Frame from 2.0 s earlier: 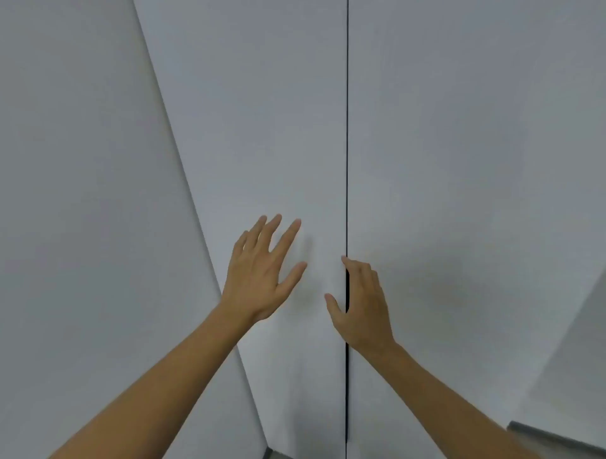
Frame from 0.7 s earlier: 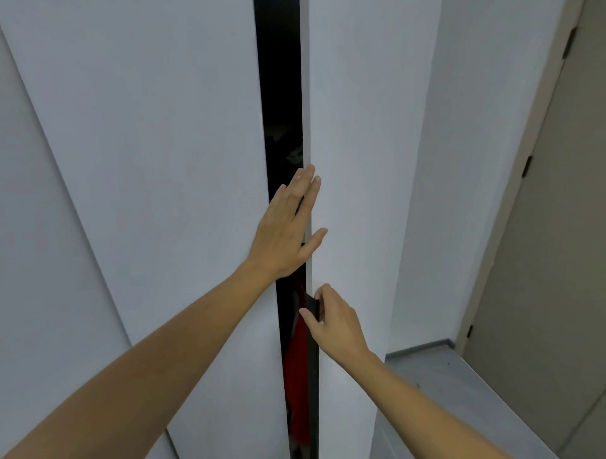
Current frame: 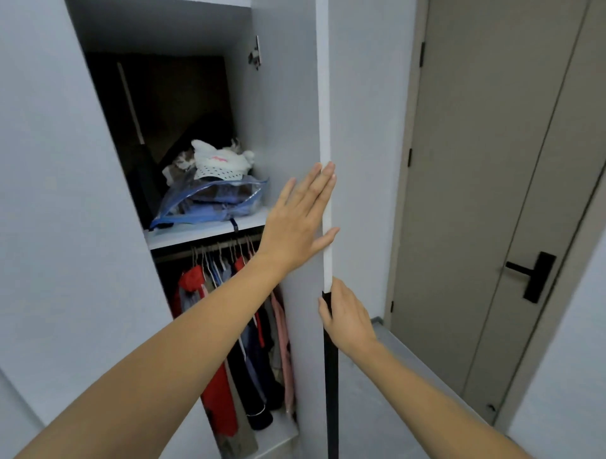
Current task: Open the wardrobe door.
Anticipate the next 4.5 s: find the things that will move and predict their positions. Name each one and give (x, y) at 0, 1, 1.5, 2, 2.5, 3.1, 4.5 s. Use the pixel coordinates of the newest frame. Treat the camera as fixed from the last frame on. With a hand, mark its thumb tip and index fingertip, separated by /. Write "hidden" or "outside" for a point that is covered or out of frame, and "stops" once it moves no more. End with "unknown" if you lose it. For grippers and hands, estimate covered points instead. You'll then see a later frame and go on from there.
white wardrobe door with black handle: (303, 246) (297, 219) stops
plain white wardrobe door: (66, 246) (66, 246) (66, 246) (35, 230) (27, 280) outside outside
left hand: (334, 225)/(326, 174) (206, 221)/(203, 188) (138, 190)/(137, 169) (131, 196)/(119, 190) (88, 215)/(71, 212) outside outside
right hand: (323, 296)/(326, 294) (229, 308)/(230, 301) (135, 252)/(152, 243) (133, 256)/(142, 253) (100, 295)/(116, 294) outside outside

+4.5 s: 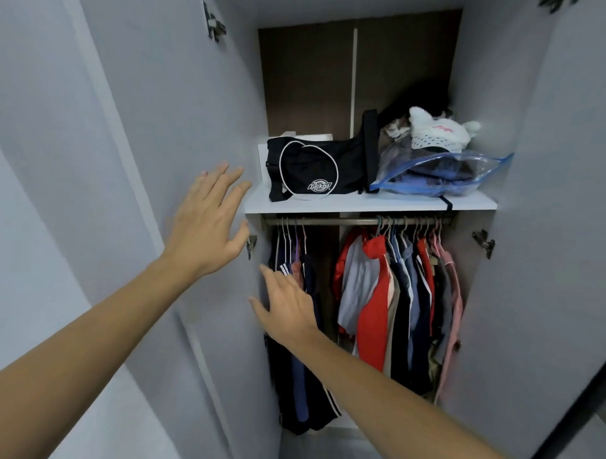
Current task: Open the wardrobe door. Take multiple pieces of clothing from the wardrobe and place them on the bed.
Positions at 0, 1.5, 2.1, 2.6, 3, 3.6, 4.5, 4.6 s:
plain white wardrobe door: (194, 218) hidden hidden hidden (258, 282) (258, 282) hidden hidden
red and white jacket on blue hanger: (365, 293) (365, 293) (368, 288) (370, 286) (377, 290) (399, 305) outside outside
left hand: (245, 219)/(242, 182) (375, 242)/(372, 233) (382, 243)/(374, 238) (379, 235)/(369, 236) (387, 244)/(379, 241) (395, 245)/(392, 240) outside outside
right hand: (253, 294)/(266, 265) (373, 263)/(385, 256) (377, 259)/(381, 267) (382, 247)/(384, 256) (394, 256)/(397, 267) (435, 280)/(439, 293) outside unknown

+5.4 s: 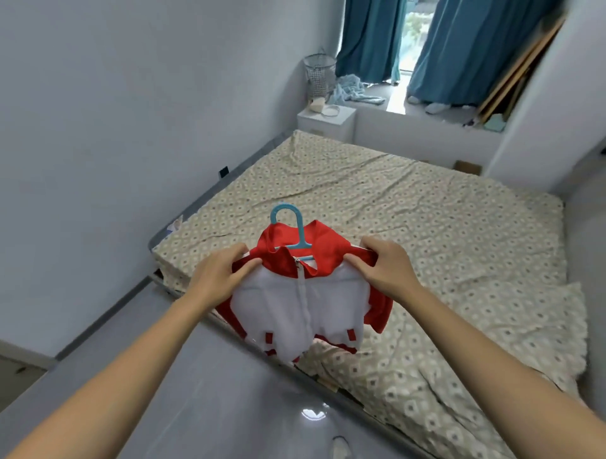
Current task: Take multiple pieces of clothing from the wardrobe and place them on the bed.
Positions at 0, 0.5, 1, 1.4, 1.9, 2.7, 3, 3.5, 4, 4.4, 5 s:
red and white jacket on blue hanger: (299, 295) (287, 334) (292, 325) (332, 284) (339, 291) (322, 299) stops
left hand: (258, 258)/(238, 266) (252, 282)/(229, 284) (278, 259)/(256, 259) (322, 232)/(307, 234) (337, 230)/(330, 228) (248, 218)/(237, 210) (130, 289)/(106, 282) outside unknown
right hand: (347, 255)/(374, 260) (344, 302)/(372, 322) (350, 289)/(371, 307) (374, 250)/(388, 260) (385, 245)/(391, 244) (286, 214)/(289, 203) (178, 259)/(176, 243) outside outside unknown

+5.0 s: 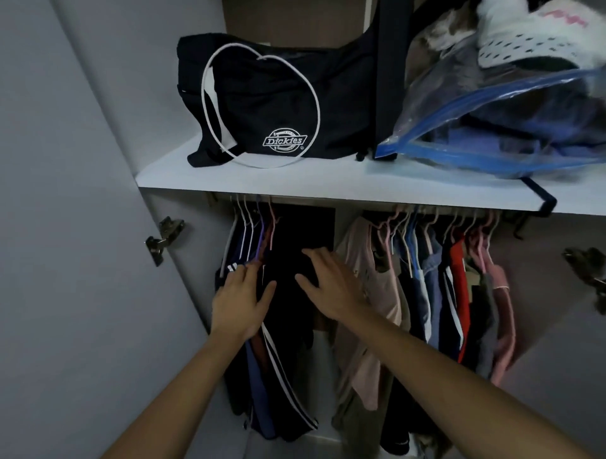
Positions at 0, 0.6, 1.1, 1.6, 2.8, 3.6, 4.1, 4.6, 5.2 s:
navy track pants on pink hanger: (284, 322) (283, 312) (281, 309) (270, 312) outside hidden hidden hidden hidden
left hand: (273, 281)/(260, 269) (275, 266)/(261, 264) (273, 261)/(260, 264) (258, 261)/(246, 264) outside unknown
right hand: (298, 274)/(305, 251) (276, 227)/(275, 218) (272, 227)/(275, 221) (262, 225)/(266, 219) (162, 417)/(174, 381) unknown

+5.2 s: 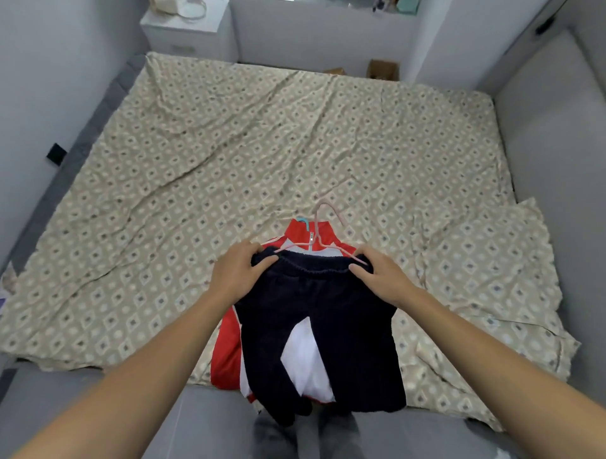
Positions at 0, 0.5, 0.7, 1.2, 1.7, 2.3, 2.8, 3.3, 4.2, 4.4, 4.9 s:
navy track pants on pink hanger: (317, 308) (314, 296) (312, 301) stops
left hand: (275, 253)/(261, 263) (269, 236)/(263, 233) (269, 236)/(259, 227) (251, 241)/(229, 217) outside unknown
right hand: (350, 266)/(352, 265) (333, 230)/(336, 218) (326, 230)/(328, 214) (318, 218)/(321, 187) (64, 362)/(66, 293) unknown

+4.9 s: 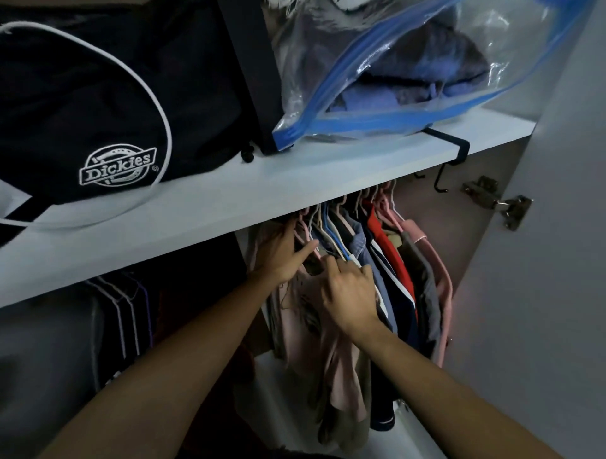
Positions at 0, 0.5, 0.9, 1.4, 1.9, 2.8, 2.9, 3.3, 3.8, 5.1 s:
pink cat-print T-shirt on pink hanger: (317, 326) (317, 322) (320, 324) (349, 344) (433, 430) hidden hidden hidden hidden hidden
left hand: (316, 240)/(295, 214) (307, 237)/(290, 224) (304, 236)/(284, 222) (326, 267)/(311, 251) (390, 309)/(373, 325) unknown
right hand: (332, 292)/(331, 273) (342, 281)/(338, 274) (345, 277)/(339, 270) (390, 291)/(392, 295) (589, 391)/(586, 400) unknown

